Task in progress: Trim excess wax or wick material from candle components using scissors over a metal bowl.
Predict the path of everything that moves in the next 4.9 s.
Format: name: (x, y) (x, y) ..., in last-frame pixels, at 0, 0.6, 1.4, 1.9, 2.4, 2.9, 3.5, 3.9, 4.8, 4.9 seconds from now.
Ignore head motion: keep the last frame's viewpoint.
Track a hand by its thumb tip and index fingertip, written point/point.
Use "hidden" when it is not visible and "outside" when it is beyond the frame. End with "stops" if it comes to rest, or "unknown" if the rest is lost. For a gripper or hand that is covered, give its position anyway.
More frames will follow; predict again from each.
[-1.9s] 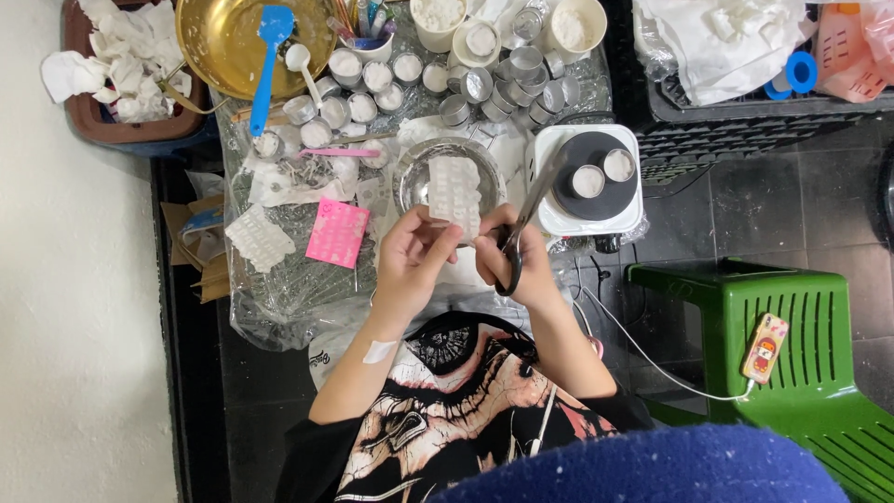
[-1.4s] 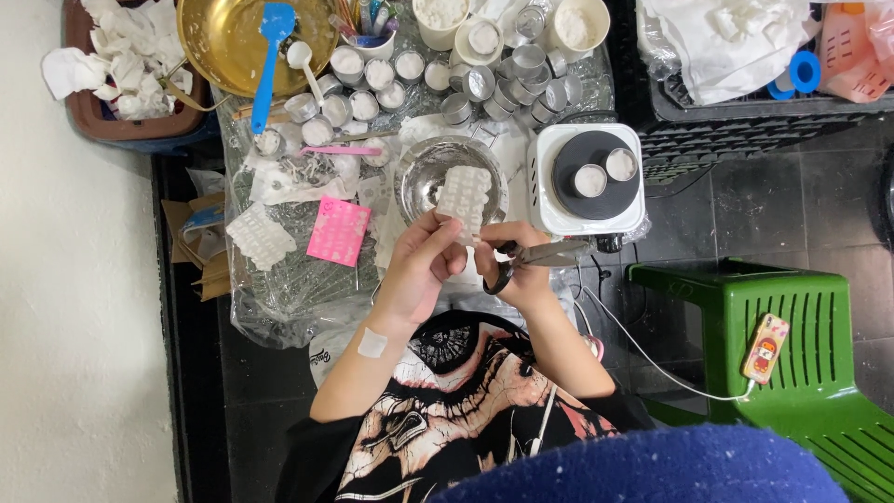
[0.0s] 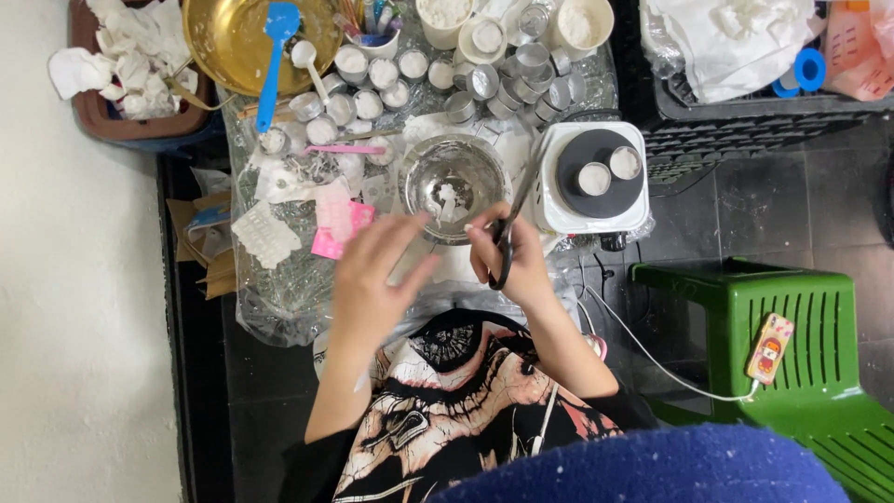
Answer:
black-handled scissors: (514, 214) (489, 225) (495, 220) (484, 234) (463, 282) (475, 267) (477, 245) stops
white studded sheet: (334, 210) (334, 210) (334, 214) (351, 216) (392, 206) (443, 214) (443, 212) (436, 192) (446, 204) (448, 207)
left hand: (438, 257)/(424, 217) (303, 184)/(301, 175) (323, 200)/(308, 192) (348, 210)/(337, 186) (391, 203)/(366, 182) (433, 221)/(421, 205) (443, 217)/(428, 207) (437, 203)/(417, 199) (447, 214)/(432, 209) (451, 217)/(434, 211)
right hand: (472, 232)/(476, 232) (457, 250)/(451, 238) (460, 245)/(457, 237) (465, 277)/(449, 260) (459, 328)/(451, 310) (468, 317)/(447, 278) (469, 284)/(467, 278) (472, 283)/(456, 270) (483, 285)/(461, 275) (481, 283)/(460, 274)

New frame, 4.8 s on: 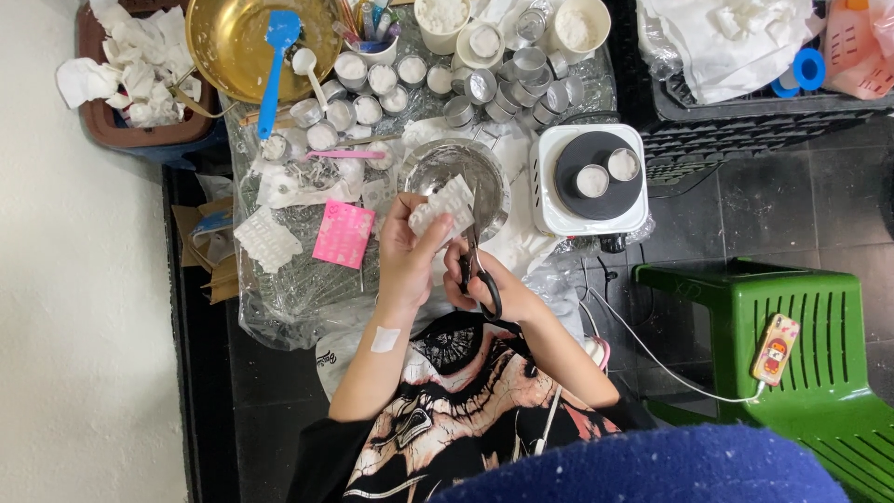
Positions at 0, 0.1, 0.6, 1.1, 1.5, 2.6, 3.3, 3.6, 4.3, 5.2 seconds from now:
black-handled scissors: (472, 250) (473, 249) (471, 250) (466, 264) (463, 265) (465, 264) (474, 278) (473, 276) (473, 276) (489, 275)
white studded sheet: (443, 208) (445, 211) (448, 212) (417, 205) (413, 204) (415, 209) (402, 196) (413, 195) (429, 201) (454, 205)
left hand: (445, 218)/(430, 212) (449, 221)/(432, 215) (453, 223)/(433, 213) (421, 212)/(408, 189) (418, 211)/(403, 187) (422, 214)/(406, 195) (404, 209)/(405, 180) (414, 208)/(416, 178) (430, 215)/(430, 195) (449, 220)/(439, 173)
right hand: (480, 288)/(459, 278) (478, 286)/(458, 276) (475, 284)/(458, 275) (475, 304)/(465, 295) (468, 305)/(463, 295) (467, 303)/(470, 294) (478, 324)/(483, 305) (479, 322)/(488, 304) (483, 327)/(489, 307) (496, 316)/(509, 303)

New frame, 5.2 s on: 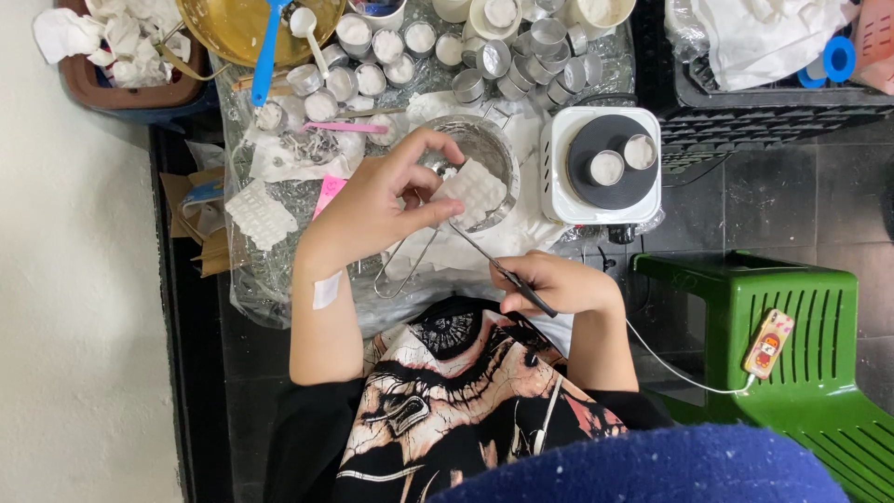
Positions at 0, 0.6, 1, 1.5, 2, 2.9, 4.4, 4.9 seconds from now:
black-handled scissors: (496, 265) (490, 259) (464, 267) (483, 255) (491, 228) (479, 249) (483, 245) (483, 243)
white studded sheet: (471, 193) (468, 177) (331, 172) (346, 179) stops
left hand: (460, 208)/(452, 157) (453, 217)/(457, 153) (339, 201)/(314, 155) (360, 189)/(313, 164) (445, 197)/(447, 165) (445, 202)/(414, 157) (441, 197)/(436, 168) (432, 190)/(432, 168)
right hand: (502, 309)/(515, 295) (487, 295)/(505, 284) (457, 299)/(469, 284) (462, 272)/(479, 268) (504, 249)/(487, 262) (481, 289)/(480, 285) (485, 279)/(487, 278) (487, 281)/(484, 278)

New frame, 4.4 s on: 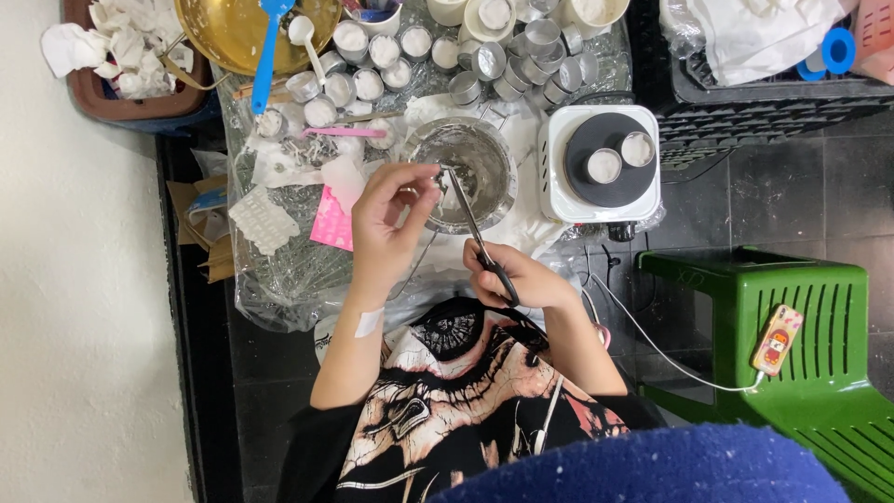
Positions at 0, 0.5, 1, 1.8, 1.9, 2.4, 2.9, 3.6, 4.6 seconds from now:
black-handled scissors: (481, 243) (480, 242) (489, 232) (492, 228) (492, 227) (508, 192) (503, 192) (471, 240) (465, 252)
white studded sheet: (342, 180) (342, 180) (342, 180) (348, 176) (349, 175) (453, 201) (447, 202) (424, 188) (424, 184)
left hand: (437, 196)/(431, 167) (428, 189)/(427, 167) (255, 132)/(236, 122) (361, 187)/(338, 172) (358, 188)/(348, 178) (447, 227)/(441, 210) (434, 219)/(431, 193) (433, 204)/(424, 177) (434, 201)/(423, 180)
right hand: (483, 277)/(486, 277) (485, 279)/(483, 277) (482, 258)/(486, 262) (483, 257)/(487, 260) (482, 257)/(487, 260) (473, 216)/(473, 212) (469, 216)/(469, 212) (467, 281)/(453, 268) (450, 290)/(469, 271)

